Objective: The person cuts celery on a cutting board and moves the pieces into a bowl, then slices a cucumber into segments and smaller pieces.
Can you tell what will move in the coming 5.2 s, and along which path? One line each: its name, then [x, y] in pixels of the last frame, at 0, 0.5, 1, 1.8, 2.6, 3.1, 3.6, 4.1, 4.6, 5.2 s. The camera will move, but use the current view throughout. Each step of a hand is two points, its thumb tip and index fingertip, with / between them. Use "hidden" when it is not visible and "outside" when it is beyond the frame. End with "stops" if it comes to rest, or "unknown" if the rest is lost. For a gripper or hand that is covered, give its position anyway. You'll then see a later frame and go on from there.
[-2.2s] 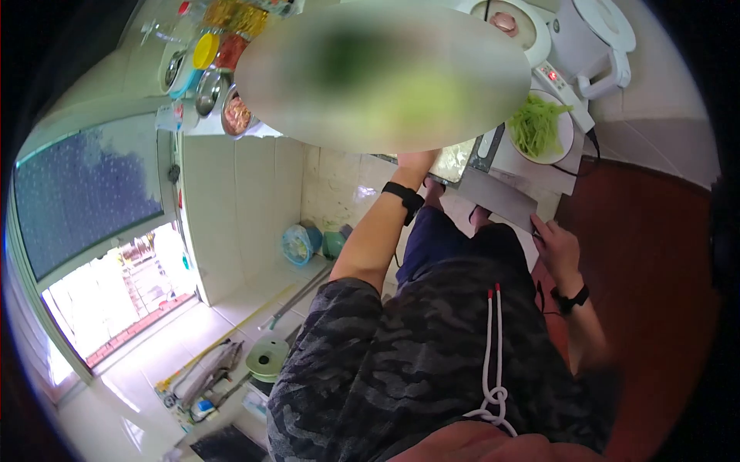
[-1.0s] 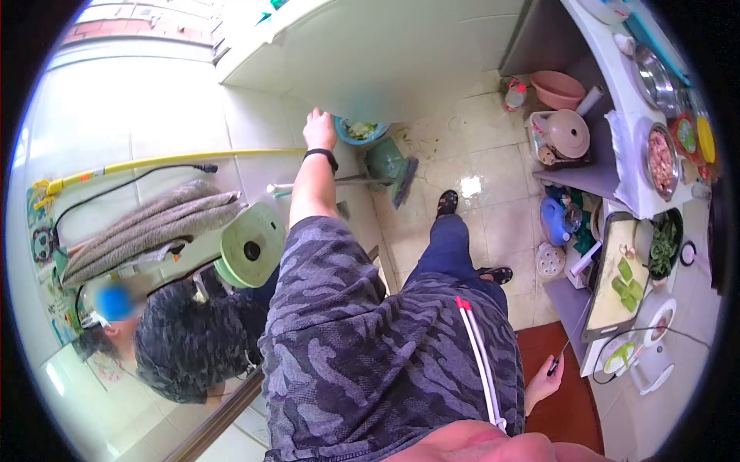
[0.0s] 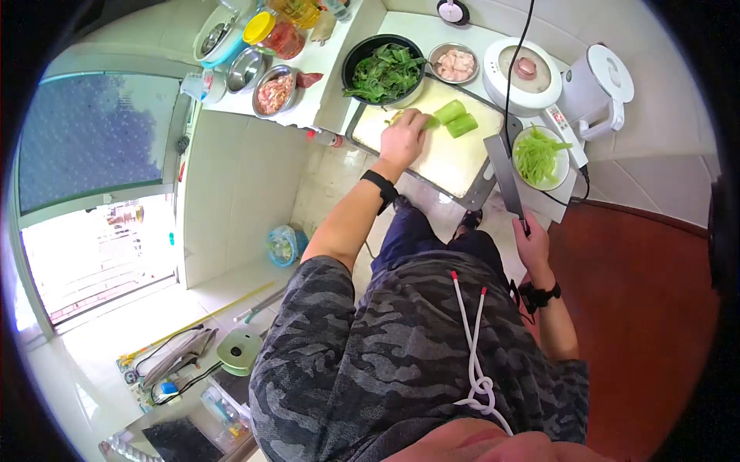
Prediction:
steel cleaver with black handle: [505, 179] [520, 171] [515, 170] [488, 168] [479, 165] [483, 162] [453, 167] [451, 170] [455, 155] [492, 168]
thick peeled cucumber segment: [462, 125] [464, 124] [465, 133] [437, 146] [454, 162] [459, 186] [439, 167] [439, 166] [431, 168] [428, 158]
short cucumber end piece: [430, 121] [422, 102] stops
left hand: [424, 133]/[429, 121] [450, 125]/[452, 113] [462, 143]/[455, 127] [437, 160]/[431, 148] [450, 173]/[445, 157] [464, 192]/[459, 171] [444, 175]/[433, 160] [443, 179]/[429, 161] [436, 175]/[423, 166] [450, 149]/[449, 141]
right hand: [517, 220]/[520, 210] [530, 214]/[533, 203] [526, 212]/[529, 201] [508, 205]/[510, 194] [499, 200]/[501, 192] [501, 197]/[504, 193] [489, 202]/[487, 185] [493, 206]/[486, 187] [487, 194]/[486, 179] [508, 209]/[511, 196]

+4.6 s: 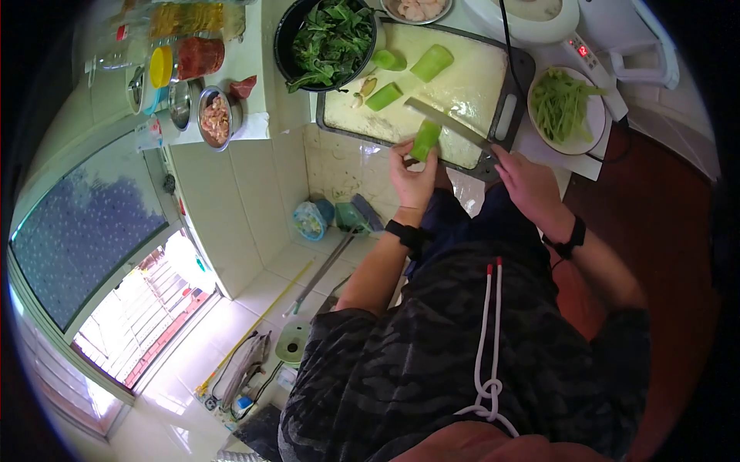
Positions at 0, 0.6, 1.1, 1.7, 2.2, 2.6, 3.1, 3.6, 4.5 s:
steel cleaver with black handle: [451, 125] [503, 135] [491, 141] [495, 140] [463, 129] [456, 134] [438, 113] [467, 99] [461, 91]
thick peeled cucumber segment: [425, 140] [419, 129] [413, 120] [417, 117] [443, 119] [441, 124] [435, 122] [447, 113] [435, 105]
wide peeled cucumber segment: [431, 62] [431, 62] [431, 62] [431, 62] [431, 62] [431, 62] [431, 62] [423, 68] [412, 40]
left hand: [434, 151]/[414, 145] [444, 114]/[439, 104] [297, 227]/[290, 225] [424, 129]/[407, 119] [442, 117]/[439, 129] [440, 119]/[438, 128] [442, 118]/[437, 128] [403, 117]/[382, 103] [440, 104]/[431, 112]
right hand: [502, 172]/[497, 151] [531, 191]/[533, 170] [507, 193]/[510, 182] [510, 192]/[517, 176] [504, 178]/[506, 158] [503, 185]/[508, 173] [477, 154]/[484, 147] [500, 152]/[509, 148] [488, 137]/[497, 134]

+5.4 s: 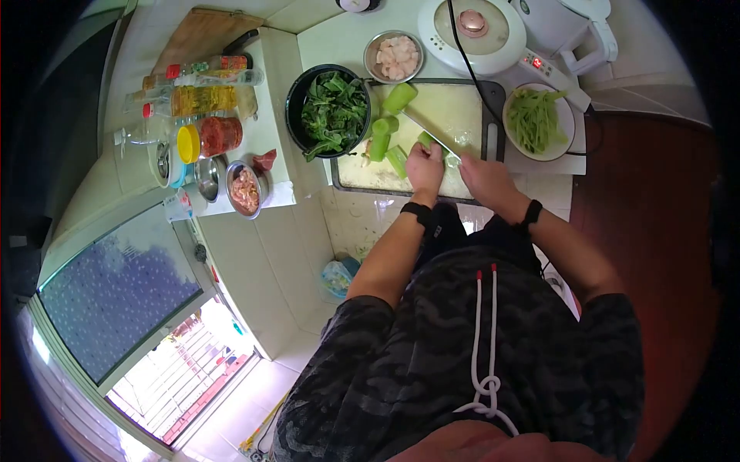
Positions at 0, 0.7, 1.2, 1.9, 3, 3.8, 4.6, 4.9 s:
steel cleaver with black handle: [435, 133] [444, 141] [442, 141] [438, 140] [435, 136] [439, 154] [441, 154] [433, 144]
right hand: [468, 172]/[468, 163] [473, 181]/[477, 173] [471, 181]/[477, 174] [470, 177]/[477, 173] [465, 170]/[471, 166] [467, 191]/[473, 183] [468, 190]/[476, 186] [461, 179]/[468, 176]

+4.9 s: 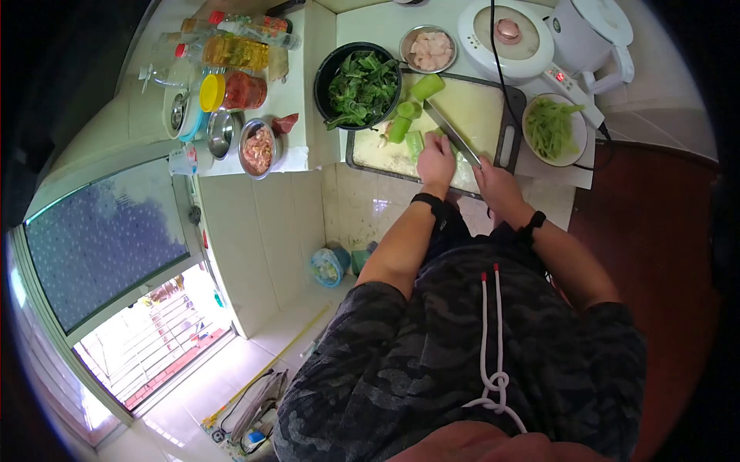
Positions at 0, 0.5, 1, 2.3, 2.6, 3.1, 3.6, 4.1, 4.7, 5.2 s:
right hand: [475, 171]/[482, 170] [485, 181]/[493, 181] [482, 182]/[490, 181] unknown

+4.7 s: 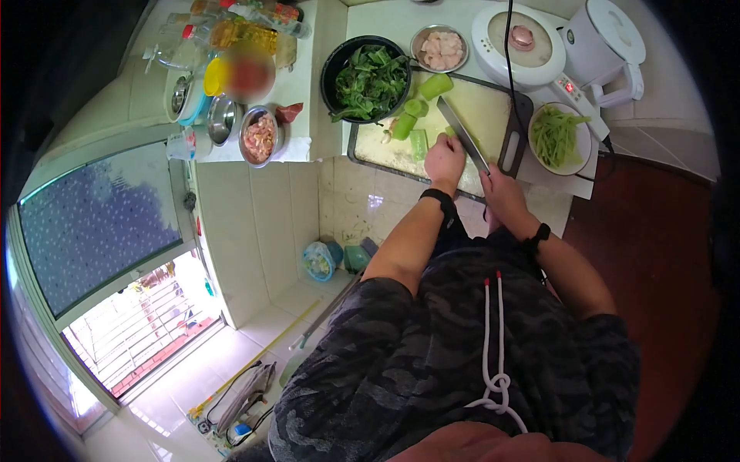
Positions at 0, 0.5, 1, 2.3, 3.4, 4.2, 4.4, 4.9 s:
right hand: [482, 175]/[488, 174] [482, 181]/[490, 181] [483, 182]/[490, 182] [476, 170]/[482, 168] [471, 178]/[480, 178] [474, 188]/[483, 188] [472, 181]/[481, 181] [475, 178]/[484, 179]

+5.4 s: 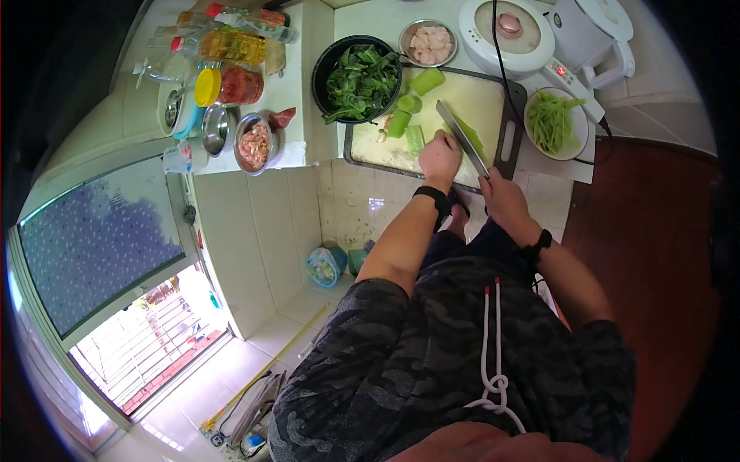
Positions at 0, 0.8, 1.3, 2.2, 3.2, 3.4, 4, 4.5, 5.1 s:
steel cleaver with black handle: [464, 139] [461, 138] [464, 142] [456, 125] [452, 140] [454, 138] [456, 139] [461, 149] [459, 137]
peeled cucumber half piece: [415, 140] [415, 140] [415, 140] [415, 140] [415, 138] [419, 138] [436, 136] [442, 137] [444, 134]
left hand: [449, 135]/[447, 142] [453, 138]/[450, 144] [452, 138]/[449, 144] [452, 147]/[449, 153] [416, 143]/[409, 144] [424, 146]/[413, 149] [441, 140]/[432, 150] [450, 138]/[440, 146] [451, 137]/[440, 147]
right hand: [481, 179]/[490, 181] [476, 177]/[485, 178] [478, 182]/[486, 183] [471, 162]/[480, 165] [467, 179]/[476, 182] [473, 175]/[482, 177] [476, 177]/[485, 178] [483, 187]/[493, 187] [479, 179]/[489, 179]

